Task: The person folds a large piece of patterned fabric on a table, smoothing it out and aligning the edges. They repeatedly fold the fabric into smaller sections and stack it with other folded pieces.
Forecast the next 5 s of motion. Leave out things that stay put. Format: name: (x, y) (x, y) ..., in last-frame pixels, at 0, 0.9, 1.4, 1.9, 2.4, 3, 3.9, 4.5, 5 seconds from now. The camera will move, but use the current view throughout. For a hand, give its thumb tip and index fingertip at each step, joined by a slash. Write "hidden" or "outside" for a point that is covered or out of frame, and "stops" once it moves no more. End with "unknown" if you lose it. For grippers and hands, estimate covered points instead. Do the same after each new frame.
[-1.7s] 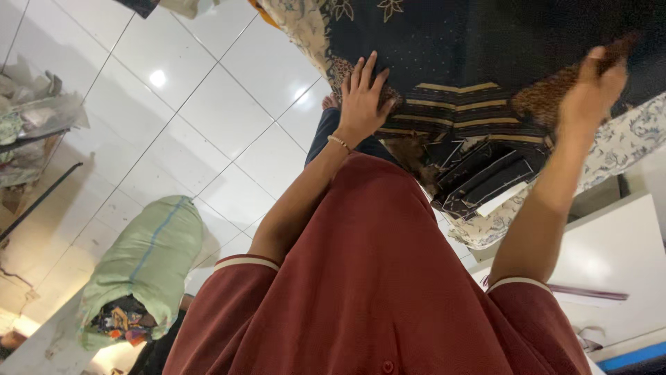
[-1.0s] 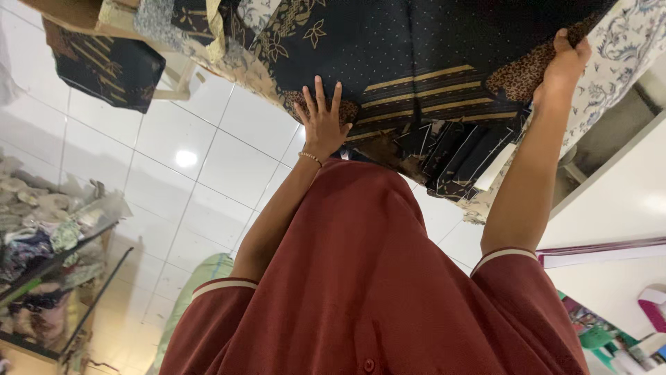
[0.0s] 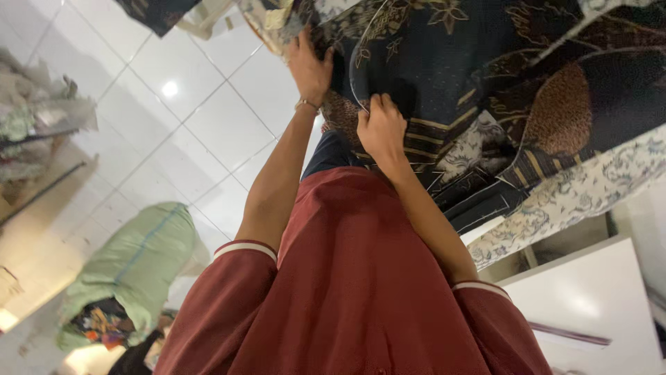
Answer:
black batik panel with white stitched edge: (421, 83) (396, 62) (466, 78) (464, 91) (459, 94) (449, 82) (547, 75) (491, 104) (482, 122)
left hand: (330, 49)/(309, 26) (331, 58)/(309, 33) (349, 68)/(331, 48) (343, 74)/(344, 66) (344, 74)/(344, 61) (370, 69)/(366, 65) (628, 119)/(607, 126) (562, 126)/(539, 126) (478, 201)/(499, 187)
right hand: (365, 108)/(375, 100) (392, 92)/(391, 100) (582, 147)/(600, 166) (569, 176)/(572, 175) (572, 169)/(576, 168) (561, 142)/(571, 135) (608, 151)/(593, 130) (563, 126)/(582, 111) (557, 123)/(553, 128)

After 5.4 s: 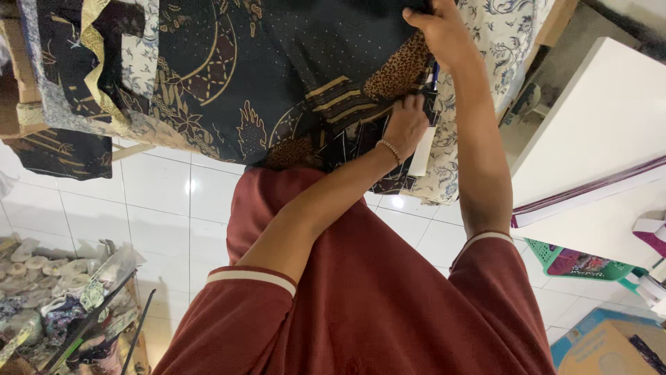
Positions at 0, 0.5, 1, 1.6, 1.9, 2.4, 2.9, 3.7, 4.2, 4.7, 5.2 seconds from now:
black batik panel with white stitched edge: (354, 47) (366, 37) (337, 17) outside (220, 6) (218, 2) outside (383, 16) (376, 20) (415, 13) (415, 13)
narrow black stitched fabric strip: (401, 107) (364, 157) (241, 49) outside hidden hidden hidden hidden hidden hidden hidden
left hand: (413, 128)/(410, 121) (360, 159)/(354, 154) (222, 38)/(212, 19) outside (96, 21)/(138, 22) (171, 37)/(140, 35) (162, 27)/(157, 30) (312, 25)/outside (318, 18)/outside (141, 85)/(109, 78) (134, 80)/(87, 77)
right hand: (407, 15)/outside (423, 9)/outside outside (146, 34)/outside (146, 62)/(132, 22) (229, 11)/outside (201, 31)/(206, 12) (399, 76)/(422, 45) (397, 52)/(422, 21) (341, 46)/(365, 32) (205, 142)/(194, 116)

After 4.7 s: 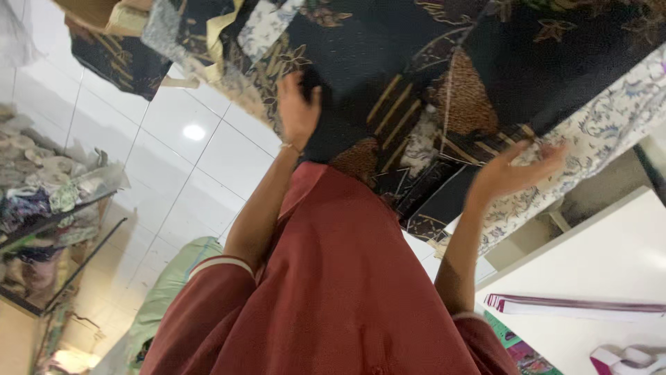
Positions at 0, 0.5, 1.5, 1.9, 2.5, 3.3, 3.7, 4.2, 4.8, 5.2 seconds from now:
small black pointed fabric pieces: (416, 193) (416, 193) (467, 220) (508, 218) (492, 211) stops
small black chalk-marked fabric piece: (198, 26) (198, 26) (198, 26) (198, 26) (282, 28) (264, 8) (272, 13) (278, 13) (304, 18) (317, 39)
left hand: (320, 89)/(302, 73) (306, 80)/(274, 62) (346, 102)/(320, 78) (343, 99)/(311, 70) (274, 59)/(260, 48) (290, 50)/(274, 41) (298, 67)/(290, 48) (308, 47)/(298, 34) (312, 54)/(304, 38) (304, 82)/(300, 71)
right hand: (519, 138)/(547, 137) (334, 154)/(342, 130) (462, 222)/(474, 220) (502, 222)/(544, 216) (384, 151)/(395, 129) (315, 40)/(308, 10) (312, 41)/(310, 9) (312, 13)/outside outside (355, 44)/(371, 22)

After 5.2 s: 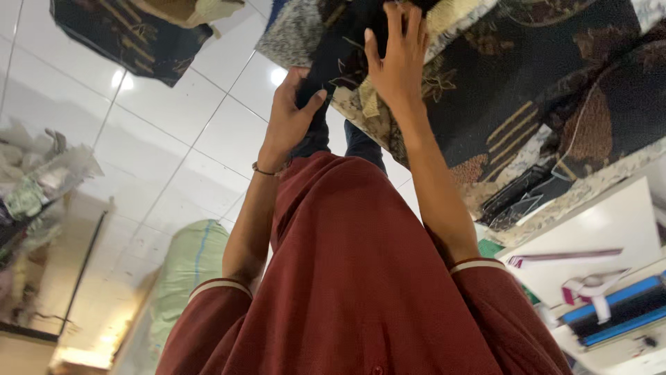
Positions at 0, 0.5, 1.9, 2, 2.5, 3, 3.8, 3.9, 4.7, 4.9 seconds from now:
black batik panel with gold flowers: (489, 89) (489, 89) (435, 103) (438, 97) (445, 89) (457, 59) (417, 73) (422, 72) (433, 102) (434, 118)
small black chalk-marked fabric piece: (349, 47) (532, 151) (465, 68) (465, 68) (464, 50) hidden hidden hidden hidden hidden
left hand: (327, 93)/(320, 80) (494, 155)/(507, 132) (374, 81)/(354, 63) (369, 80)/(351, 62) (379, 47)/(375, 17) outside (401, 106)/(391, 111) (401, 104)/(394, 109) (391, 113)/(356, 88) (399, 111)/(388, 85)
right hand: (373, 39)/(391, 13) (522, 157)/(528, 158) (470, 142)/(480, 138) (475, 139)/(479, 131) (479, 136)/(494, 126) (511, 104)/(498, 105) (449, 37)/outside (450, 28)/outside (448, 131)/(464, 128) (442, 159)/(453, 150)

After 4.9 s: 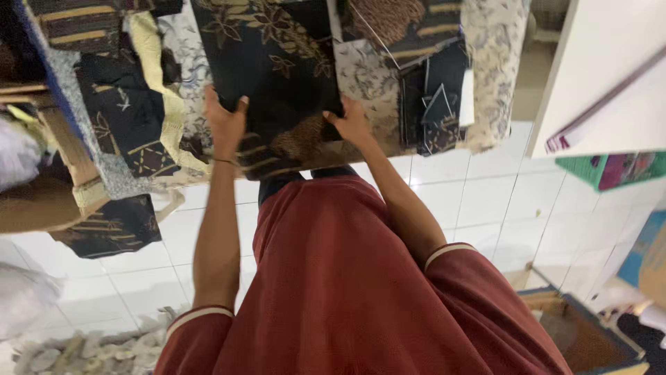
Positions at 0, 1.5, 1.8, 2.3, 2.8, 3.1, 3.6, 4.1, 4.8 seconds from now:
black batik panel with gold flowers: (276, 83) (277, 77) (277, 80) (271, 74) (258, 71) (261, 80) (259, 86) (257, 103) (257, 103)
small white tailor's chalk: hidden (466, 22) (462, 27) (494, 14) (269, 73) (285, 90) (293, 77) (227, 11) outside
left hand: (245, 99)/(220, 85) (264, 112)/(237, 106) (263, 116)/(231, 111) (256, 112)/(223, 109) (249, 118)/(220, 123) (246, 120)/(214, 118) (239, 123)/(205, 116) (108, 6)/outside outside
right hand: (326, 109)/(335, 94) (476, 26)/(476, 15) (470, 33)/(472, 18) (486, 8)/(490, 10) (254, 90)/(254, 90) (270, 100)/(268, 100) (267, 90)/(265, 89) (171, 11)/(171, 9) outside

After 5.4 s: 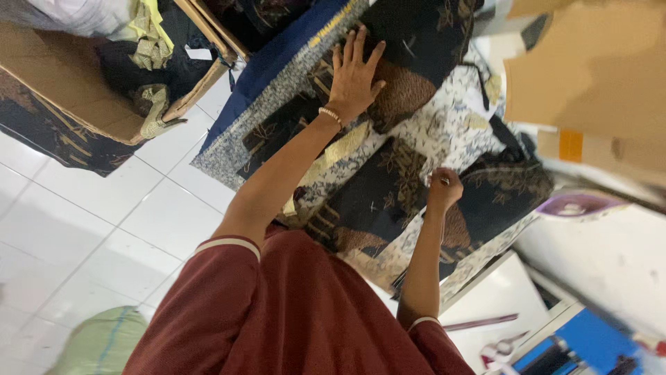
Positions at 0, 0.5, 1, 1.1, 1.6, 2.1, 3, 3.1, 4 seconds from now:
black batik panel with gold flowers: (373, 203) (377, 211) (381, 212) (383, 213) (392, 179) (349, 59) (358, 68) (363, 89) (331, 87)
small white tailor's chalk: (443, 180) (406, 239) (400, 242) (400, 242) (400, 242) (400, 242) (400, 242) (400, 242) (420, 216)
left hand: (383, 81)/(383, 42) (349, 227)/(334, 205) (364, 226)/(354, 202) (375, 233)/(367, 209) (379, 217)/(379, 170) (304, 74)/(297, 25) (339, 32)/(311, 21) (349, 51)/(335, 32) (388, 217)/(382, 197)
right hand: (437, 170)/(435, 169) (416, 250)/(418, 244) (392, 266)/(390, 264) (393, 265)/(381, 260) (414, 222)/(396, 195) (387, 109)/(400, 97) (391, 182)/(407, 175) (399, 218)/(418, 212) (445, 234)/(446, 232)

